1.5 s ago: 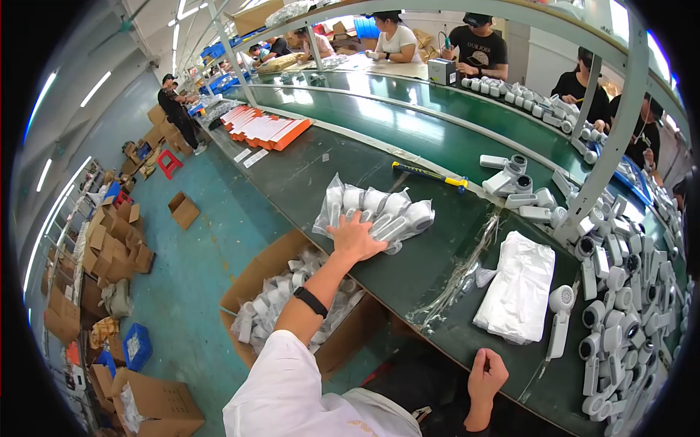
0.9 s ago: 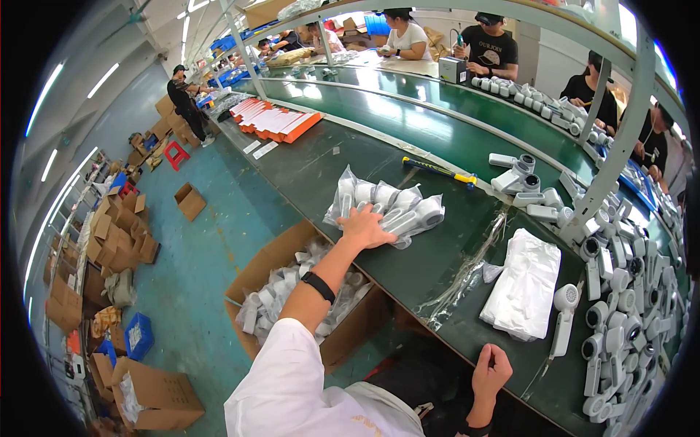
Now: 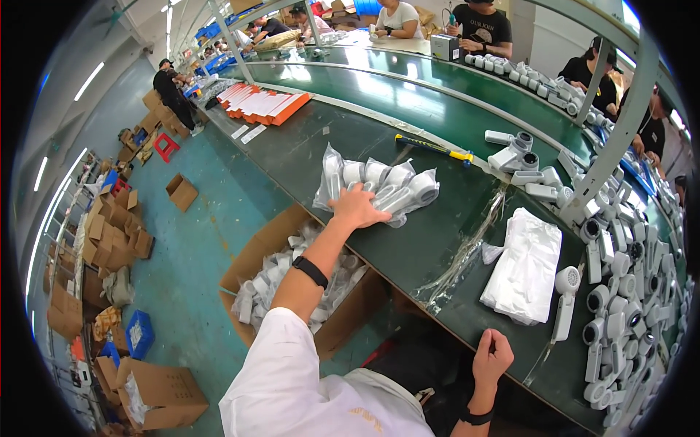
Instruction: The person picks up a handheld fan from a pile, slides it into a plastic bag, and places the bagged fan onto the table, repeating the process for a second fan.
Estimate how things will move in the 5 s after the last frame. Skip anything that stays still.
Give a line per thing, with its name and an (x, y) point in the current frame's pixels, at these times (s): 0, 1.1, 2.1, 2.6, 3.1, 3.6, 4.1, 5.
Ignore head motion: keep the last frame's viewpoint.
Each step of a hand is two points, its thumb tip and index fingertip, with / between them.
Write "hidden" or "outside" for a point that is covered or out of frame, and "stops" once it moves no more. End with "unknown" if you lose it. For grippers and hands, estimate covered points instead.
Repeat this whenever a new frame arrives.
bunch of bagged white fans: (376, 187) (277, 233) (299, 269) (318, 265) stops
left hand: (386, 218)/(372, 200) (291, 261)/(268, 251) (317, 276)/(307, 266) (359, 259)/(353, 243) (455, 255)/(451, 248) (452, 253)/(447, 248) (443, 255)/(439, 250) (443, 256)/(442, 250)
right hand: (489, 331)/(489, 332) (488, 331)/(488, 332) (488, 331)/(489, 332) (494, 320)/(494, 321) (495, 322)/(496, 323) (488, 325)/(488, 326) (484, 327)/(485, 329) (542, 326)/(566, 316)

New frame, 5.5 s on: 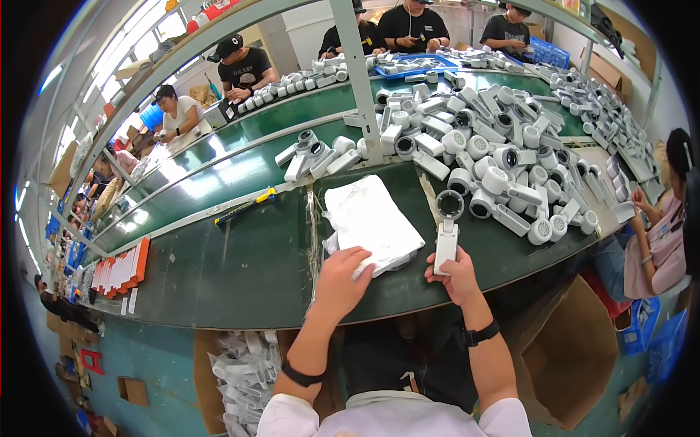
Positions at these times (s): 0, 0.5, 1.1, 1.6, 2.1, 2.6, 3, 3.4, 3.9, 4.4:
white handheld fan: (447, 228) (447, 230) (442, 233) (441, 234) (443, 236) (454, 239) (451, 242) (451, 242) (451, 242) (422, 293)
clear plastic bag: hidden hidden hidden hidden hidden hidden hidden (359, 237) (368, 236) (387, 247)
left hand: (371, 266)/(368, 254) (376, 246)/(374, 243) (383, 257)/(376, 246) (372, 244)/(372, 241) (373, 241)/(371, 236) (381, 247)/(378, 244) (374, 242)/(374, 237) (362, 226)/(363, 220) (369, 230)/(369, 228) (389, 246)/(390, 242)
right hand: (443, 266)/(437, 244) (440, 269)/(438, 248) (440, 272)/(437, 252) (438, 272)/(435, 251) (436, 255)/(434, 250) (446, 259)/(443, 257) (445, 262)/(442, 260) (444, 263)/(443, 259) (446, 262)/(444, 258) (436, 306)/(437, 264)

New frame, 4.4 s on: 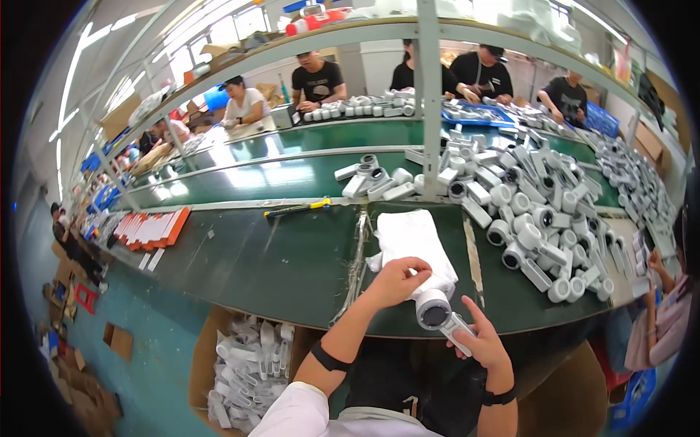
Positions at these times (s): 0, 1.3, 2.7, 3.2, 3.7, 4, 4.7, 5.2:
white handheld fan: (446, 320) (457, 274) (466, 279) (419, 276) (426, 262) (429, 258) (423, 262) (404, 265)
clear plastic bag: (424, 273) (458, 276) (468, 281) (420, 271) (426, 262) (431, 260) (426, 263) (405, 263)
left hand: (427, 273)/(428, 270) (443, 324)/(446, 320) (412, 303)/(416, 299) (403, 273)/(408, 262) (412, 278)/(408, 264) (415, 280)/(412, 269) (396, 277)/(414, 277) (385, 273)/(402, 268)
right hand: (456, 335)/(463, 299) (454, 290)/(466, 274) (445, 299)/(450, 277) (448, 294)/(445, 289) (431, 295)/(434, 293) (439, 294)/(435, 294) (421, 302)/(433, 279) (434, 298)/(438, 293)

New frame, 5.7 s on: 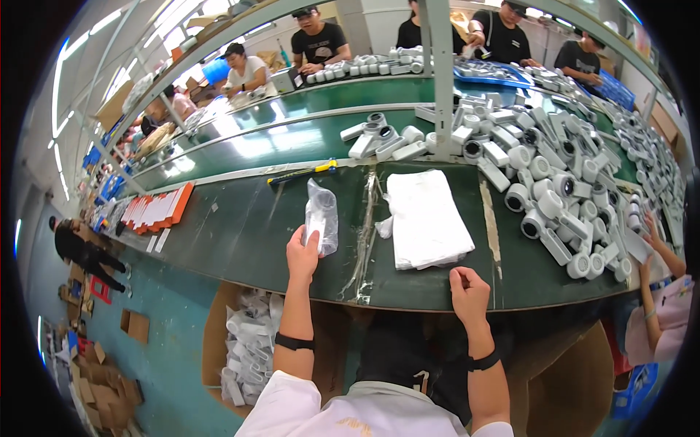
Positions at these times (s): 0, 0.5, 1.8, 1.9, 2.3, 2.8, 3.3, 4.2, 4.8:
white handheld fan: (544, 236) (544, 236) (538, 236) (535, 237) (510, 251) (504, 269) (451, 286) (459, 267) (465, 260)
clear plastic bag: hidden hidden hidden hidden hidden (430, 230) (439, 248) (458, 231) (465, 262)
left hand: (316, 231)/(308, 225) (303, 252)/(290, 237) (362, 273)/(358, 269) (362, 273)/(358, 269) (424, 264)/(423, 250) (432, 238)/(430, 234) (436, 241)/(438, 238) (449, 266)/(448, 263) (435, 273)/(435, 259)
right hand: (454, 272)/(454, 271) (457, 276)/(458, 276) (543, 258)/(556, 243) (541, 259)/(554, 244) (516, 266)/(517, 258) (500, 290)/(505, 270) (462, 303)/(477, 261) (460, 282)/(470, 255) (468, 271)/(470, 266)

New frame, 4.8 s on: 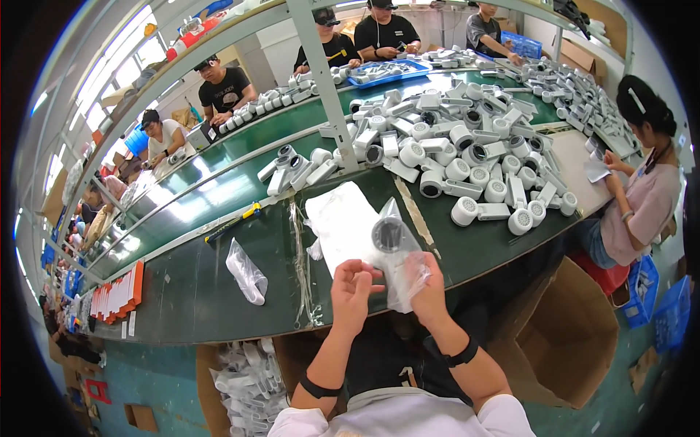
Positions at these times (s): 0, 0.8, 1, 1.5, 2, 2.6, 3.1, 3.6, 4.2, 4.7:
white handheld fan: (397, 256) (208, 286) (209, 298) (232, 282) stops
clear plastic bag: (398, 257) (209, 286) (210, 297) (232, 282) stops
white handheld fan: (478, 212) (478, 212) (478, 212) (478, 212) (471, 220) (434, 246) (430, 246) (412, 279) (385, 274) (398, 291)
clear plastic bag: hidden hidden hidden hidden hidden hidden hidden (361, 240) (356, 241) (370, 253)
left hand: (371, 277)/(368, 264) (236, 306)/(219, 299) (226, 314)/(213, 312) (264, 298)/(253, 290) (314, 301)/(308, 295) (365, 255)/(361, 252) (362, 247)/(358, 243) (363, 234)/(359, 231) (366, 250)/(365, 247) (369, 245)/(367, 245)
right hand: (402, 265)/(403, 259) (402, 275)/(402, 276) (397, 275)/(401, 275) (421, 262)/(422, 257) (481, 234)/(477, 213) (429, 254)/(424, 247) (423, 256)/(421, 252) (415, 282)/(410, 263) (391, 287)/(390, 252) (409, 301)/(413, 247)

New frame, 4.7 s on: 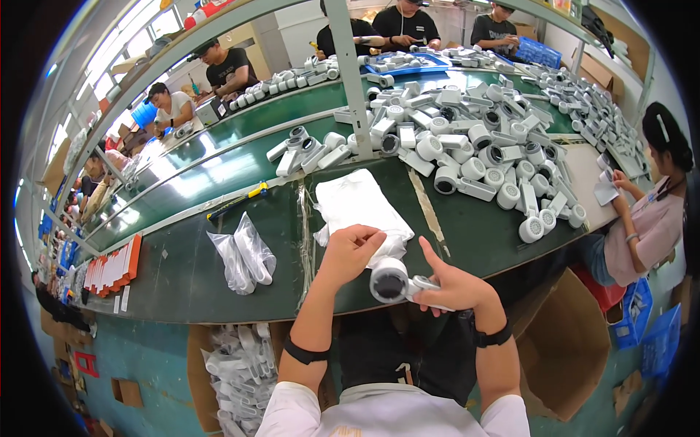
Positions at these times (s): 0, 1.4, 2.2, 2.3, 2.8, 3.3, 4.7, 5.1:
white handheld fan: (408, 286) (420, 228) (299, 240) (250, 252) (211, 272) (221, 261) stops
clear plastic bag: (383, 245) (418, 229) (305, 243) (253, 253) (210, 272) (221, 261) stops
white handheld fan: (530, 227) (530, 227) (530, 227) (530, 227) (530, 227) (530, 227) (519, 207) (404, 287)
left hand: (381, 236)/(379, 236) (409, 290)/(411, 281) (313, 267)/(314, 255) (275, 276)/(264, 264) (222, 284)/(206, 287) (282, 280)/(280, 278) (326, 282)/(324, 279) (382, 323)/(363, 262)
right hand: (418, 297)/(425, 242) (415, 236)/(425, 219) (392, 278)/(392, 275) (402, 275)/(400, 273) (414, 264)/(413, 266) (417, 262)/(416, 263) (523, 218)/(539, 186) (446, 296)/(437, 262)

